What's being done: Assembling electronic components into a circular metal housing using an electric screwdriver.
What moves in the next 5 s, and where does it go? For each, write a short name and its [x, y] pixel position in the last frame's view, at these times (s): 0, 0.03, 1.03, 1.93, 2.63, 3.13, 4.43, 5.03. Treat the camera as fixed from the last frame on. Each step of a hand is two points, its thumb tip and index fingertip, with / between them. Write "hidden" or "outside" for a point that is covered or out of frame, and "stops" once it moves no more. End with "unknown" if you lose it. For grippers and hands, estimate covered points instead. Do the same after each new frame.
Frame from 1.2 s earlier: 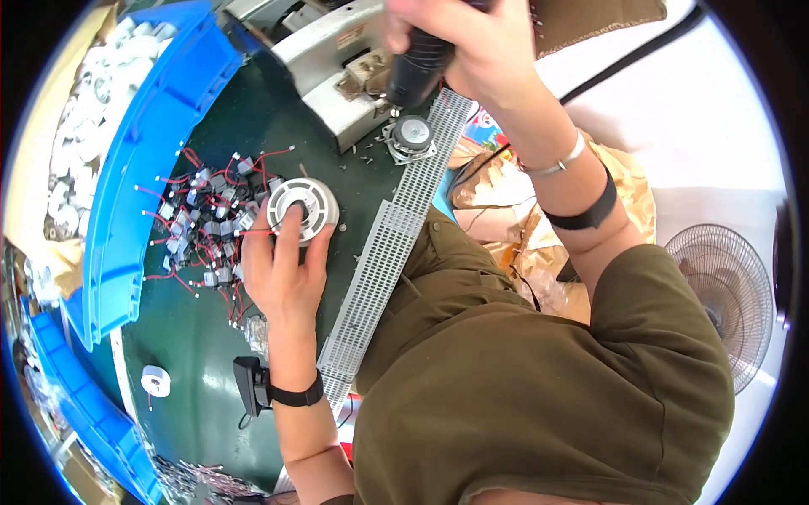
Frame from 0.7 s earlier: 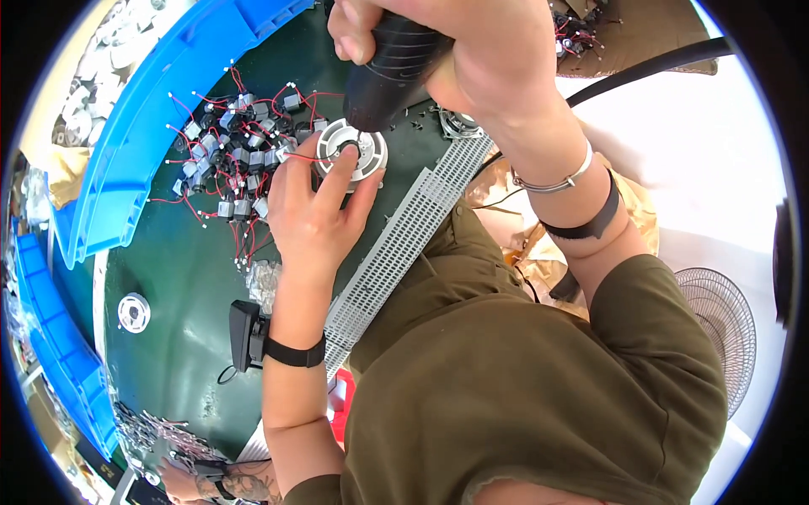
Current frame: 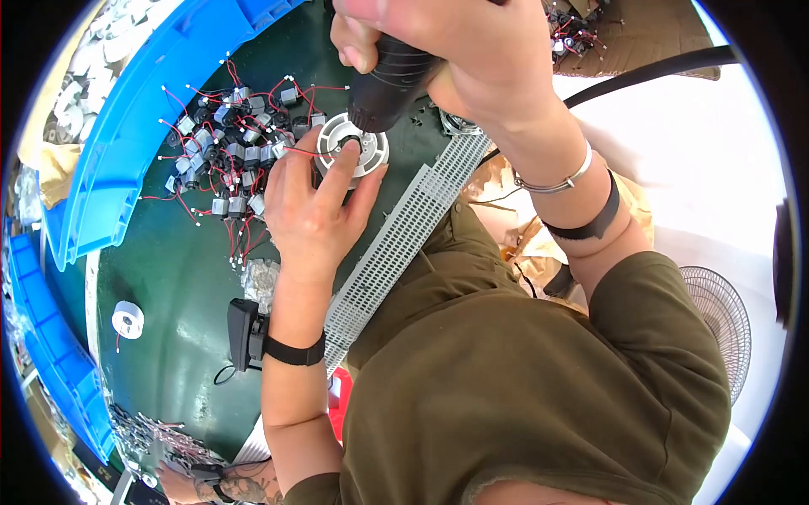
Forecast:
black electric screwdriver: [394, 73] [395, 72] outside outside outside outside outside [475, 22]
round white housing: [351, 145] [352, 145] [110, 298] [124, 306] stops
small motor with red wire: hidden hidden hidden [187, 135] [373, 107] [354, 146] [337, 146] [336, 152]
left hand: [371, 168]/[353, 145] [372, 168]/[354, 145] [114, 294]/[97, 295] [120, 93]/[114, 64] [368, 174]/[321, 114] [366, 174]/[327, 120] [349, 172]/[338, 148] [345, 176]/[337, 150]
right hand: [319, 15]/outside [320, 19]/outside [207, 94]/[192, 61] [179, 158]/[167, 136] [384, 133]/[365, 90] [368, 152]/[351, 132] unknown

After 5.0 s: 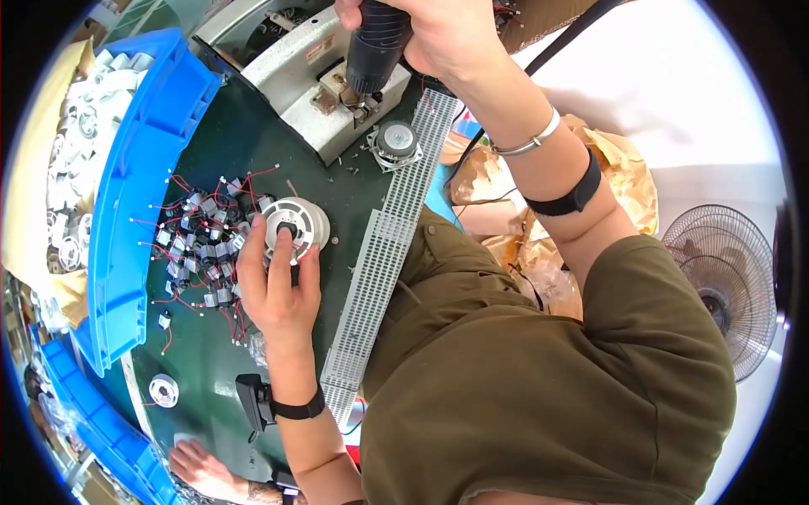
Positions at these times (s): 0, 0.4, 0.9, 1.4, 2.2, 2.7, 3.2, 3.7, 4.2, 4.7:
black electric screwdriver: [378, 44] [378, 46] [377, 47] [312, 116] [315, 132] [319, 60] [262, 57] [89, 112] stops
round white housing: [291, 227] [290, 227] [289, 227] [287, 232] [282, 236] [279, 245] [170, 411] [171, 424] [174, 443] [182, 477]
round white housing: hidden hidden hidden hidden hidden hidden hidden [66, 251] [58, 232] [291, 219]
small motor with red wire: [287, 229] [287, 228] [286, 228] [294, 220] [296, 220] [299, 214] hidden hidden hidden hidden
small motor with red wire: [164, 321] [164, 321] [164, 321] [164, 321] [164, 321] [164, 321] [164, 321] [182, 295] [214, 253] [283, 183]
right hand: outside outside outside [118, 166]/[120, 58] [157, 203]/[139, 171] [168, 228]/[144, 171] [122, 253]/[84, 179] [184, 338]/[183, 327] [270, 385]/[245, 380] [303, 201]/[280, 164]

